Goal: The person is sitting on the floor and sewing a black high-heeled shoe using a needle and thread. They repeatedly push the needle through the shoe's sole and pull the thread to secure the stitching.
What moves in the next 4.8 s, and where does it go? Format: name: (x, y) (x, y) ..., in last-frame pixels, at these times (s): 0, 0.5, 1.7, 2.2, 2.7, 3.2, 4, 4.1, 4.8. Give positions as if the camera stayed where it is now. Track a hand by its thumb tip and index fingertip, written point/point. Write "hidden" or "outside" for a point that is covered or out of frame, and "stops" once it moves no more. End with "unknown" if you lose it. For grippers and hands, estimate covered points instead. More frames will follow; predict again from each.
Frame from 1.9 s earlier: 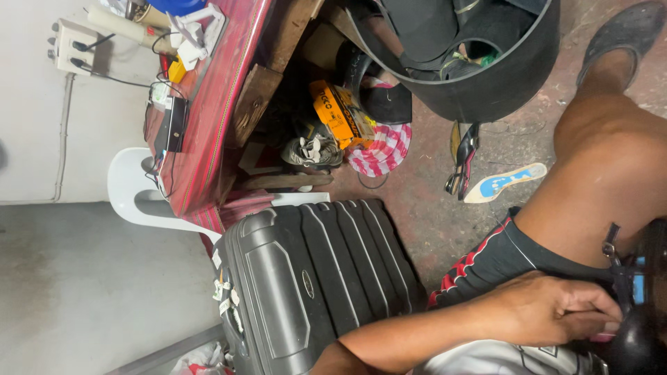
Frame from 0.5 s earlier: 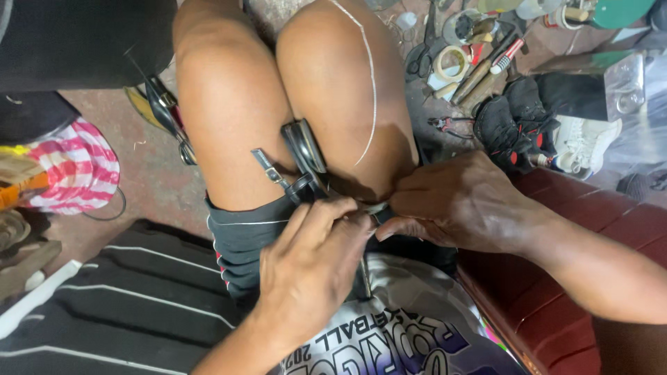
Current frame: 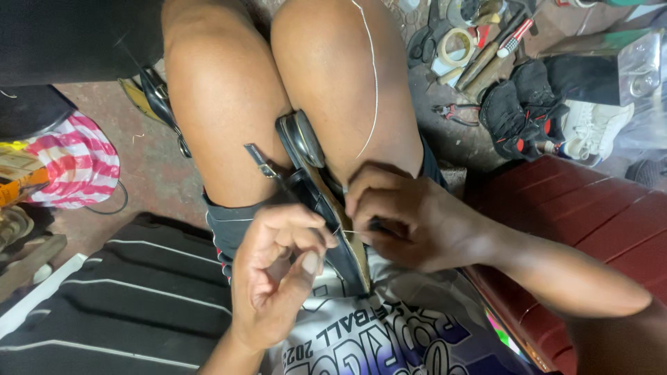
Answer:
black strappy sandal: (325, 203) (322, 185) (379, 135) (380, 164) (392, 159) (380, 148) (316, 203) stops
stitching awl needle: (370, 228) (358, 233) hidden hidden hidden hidden (355, 218) (354, 222) (369, 180)
white thread: (376, 94) (317, 108) hidden hidden (339, 194) (376, 176) (371, 135) (373, 139) (339, 135)
left hand: (317, 254)/(314, 217) (357, 260)/(355, 172) (415, 197)/(406, 162) (379, 198)/(374, 194) (282, 187)/(277, 220) (396, 185)/(387, 187) (295, 223)/(277, 256) (295, 229)/(269, 259) (328, 239)/(323, 238)
right hand: (369, 240)/(372, 233) (353, 248)/(360, 231) (386, 194)/(370, 159) (379, 196)/(365, 155) (365, 194)/(348, 142) (340, 214)/(318, 157) (337, 253)/(344, 211) (345, 240)/(351, 224) (346, 195)/(352, 214)

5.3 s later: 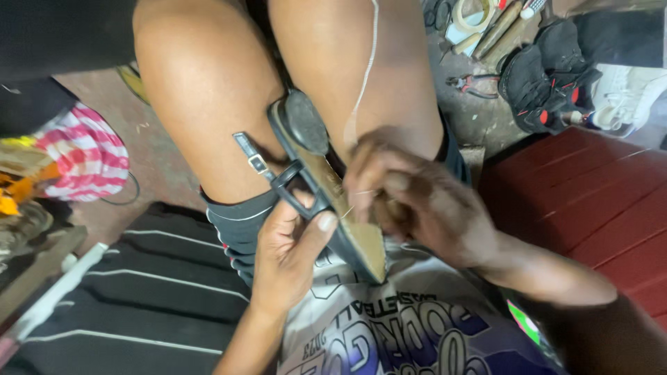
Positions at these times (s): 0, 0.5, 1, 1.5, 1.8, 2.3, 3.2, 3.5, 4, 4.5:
black strappy sandal: (327, 187) (311, 201) (309, 196) (311, 194) (314, 193) (326, 185) (326, 178) stops
stitching awl needle: (379, 200) (355, 223) (333, 244) (339, 236) (341, 234) (360, 213) (360, 211) hidden hidden hidden
left hand: (331, 215)/(329, 209) (304, 245)/(313, 226) (311, 245)/(313, 231) (321, 244)/(313, 232) (324, 244)/(313, 231) (323, 237)/(322, 214) (329, 231)/(329, 201) (331, 228)/(334, 204) (328, 225)/(332, 199) (327, 226)/(328, 201)
right hand: (398, 172)/(366, 202) (456, 191)/(430, 169) (378, 255)/(343, 237) (387, 252)/(345, 225) (387, 257)/(349, 226) (396, 218)/(366, 206) (383, 214)/(366, 214) (382, 211)/(362, 202) (370, 213)/(352, 201) (369, 224)/(367, 211)

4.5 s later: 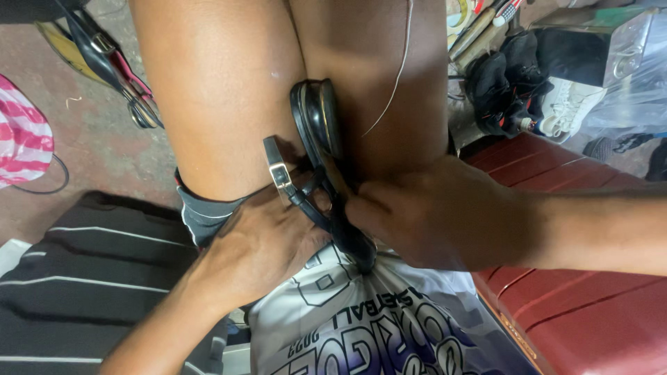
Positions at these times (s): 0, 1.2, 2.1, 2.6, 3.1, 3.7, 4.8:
black strappy sandal: (330, 177) (335, 182) (321, 178) (321, 176) (337, 178) (346, 181) (358, 185)
stitching awl needle: hidden (368, 206) (350, 210) (360, 206) (370, 201) (397, 205) (454, 236)
white thread: (396, 85) (335, 238) (387, 89) (384, 89) (388, 88) (405, 95) (412, 119)
left hand: (325, 232)/(325, 204) (320, 231)/(303, 222) (313, 215)/(315, 207) (313, 218)/(313, 221) (370, 230)/(327, 199) (382, 228)/(384, 212) (378, 249)/(396, 195)
right hand: (375, 231)/(375, 218) (385, 206)/(375, 200) (388, 214)/(362, 204) (371, 222)/(371, 209) (379, 207)/(416, 190) (402, 233)/(427, 202) (436, 266)/(434, 260)

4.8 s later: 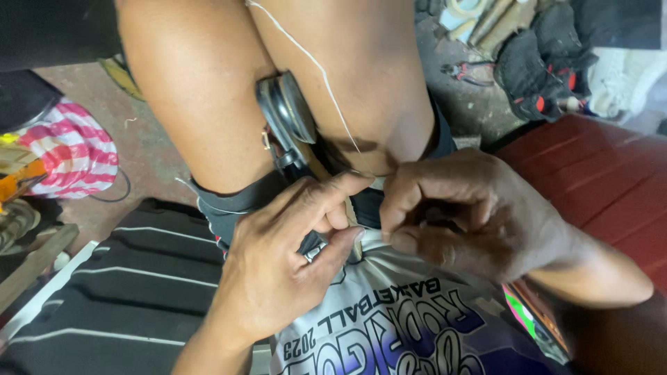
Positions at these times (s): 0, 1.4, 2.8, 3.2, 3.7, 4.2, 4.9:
stitching awl needle: (422, 215) (374, 211) (361, 198) (367, 200) (362, 201) (357, 202) (376, 151)
white thread: (331, 96) (385, 149) (260, 217) (280, 199) (396, 153) (271, 178) (264, 177)
left hand: (354, 233)/(358, 177) (360, 228)/(325, 131) (148, 221)/(149, 265) (296, 212)/(279, 189) (306, 209)/(295, 224) (288, 227)/(288, 216) (322, 216)/(308, 227)
right hand: (405, 245)/(402, 240) (393, 212)/(371, 166) (327, 222)/(334, 166) (341, 247)/(348, 136) (325, 246)/(335, 172) (358, 220)/(378, 201) (356, 177)/(369, 194)

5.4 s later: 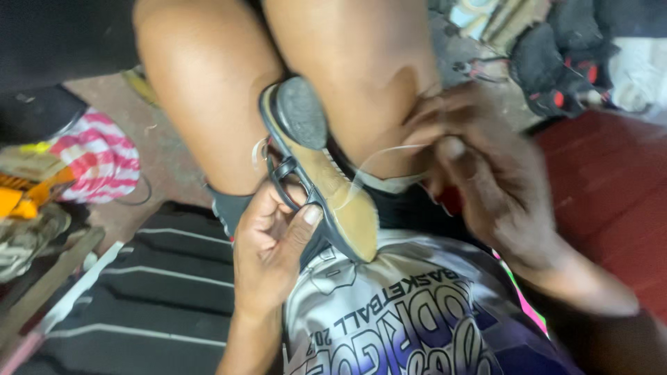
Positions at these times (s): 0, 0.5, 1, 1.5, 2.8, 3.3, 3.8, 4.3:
black strappy sandal: (321, 172) (310, 180) (314, 175) (326, 170) (330, 161) (330, 155) (329, 162) (329, 162)
stitching awl needle: (436, 151) (333, 225) (339, 212) (361, 191) hidden hidden (364, 188) (356, 189)
white thread: (380, 154) (398, 137) (398, 137) (398, 137) (398, 137) (398, 137) (258, 203) (301, 218)
left hand: (318, 209)/(310, 202) (302, 231)/(296, 218) (313, 223)/(308, 210) (333, 211)/(326, 194) (334, 209)/(336, 182) (334, 212)/(326, 188) (183, 215)/(169, 210) (253, 207)/(274, 207)
right hand: (451, 157)/(411, 141) (379, 233)/(342, 215) (389, 223)/(346, 200) (405, 201)/(369, 184) (383, 196)/(354, 186) (358, 188)/(365, 184) (379, 184)/(366, 179) (369, 189)/(362, 187)

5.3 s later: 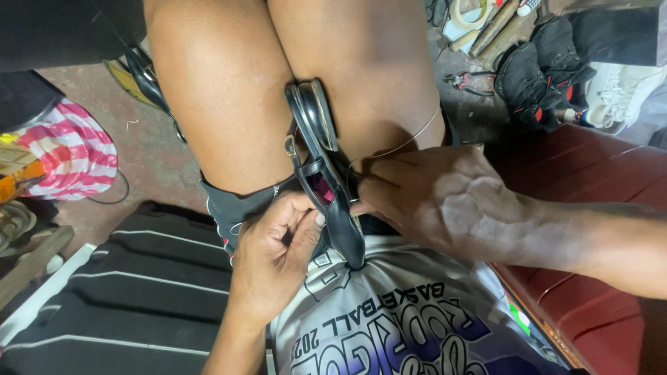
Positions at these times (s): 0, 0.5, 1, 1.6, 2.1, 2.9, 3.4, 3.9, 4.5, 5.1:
stitching awl needle: (354, 202) (359, 195) (390, 207) (359, 216) (407, 202) (397, 200) (391, 199) (378, 200) (397, 208) (358, 207)
white thread: (401, 144) (400, 149) (378, 159) (355, 203) (420, 156) (391, 155) (362, 203) (280, 215) (365, 187) (347, 206)
left hand: (319, 214)/(323, 205) (363, 234)/(316, 201) (373, 232)/(342, 206) (321, 224)/(308, 198) (358, 235)/(356, 166) (370, 233)/(333, 133) (286, 219)/(273, 194) (221, 221)/(225, 262) (324, 216)/(308, 221) (295, 218)/(288, 254)
right hand: (373, 205)/(378, 194) (361, 208)/(395, 175) (388, 223)/(404, 185) (366, 217)/(370, 205) (408, 248)/(408, 241) (444, 183)/(430, 148) (366, 239)/(357, 163) (337, 233)/(337, 159) (381, 258)/(382, 135) (329, 246)/(363, 199)

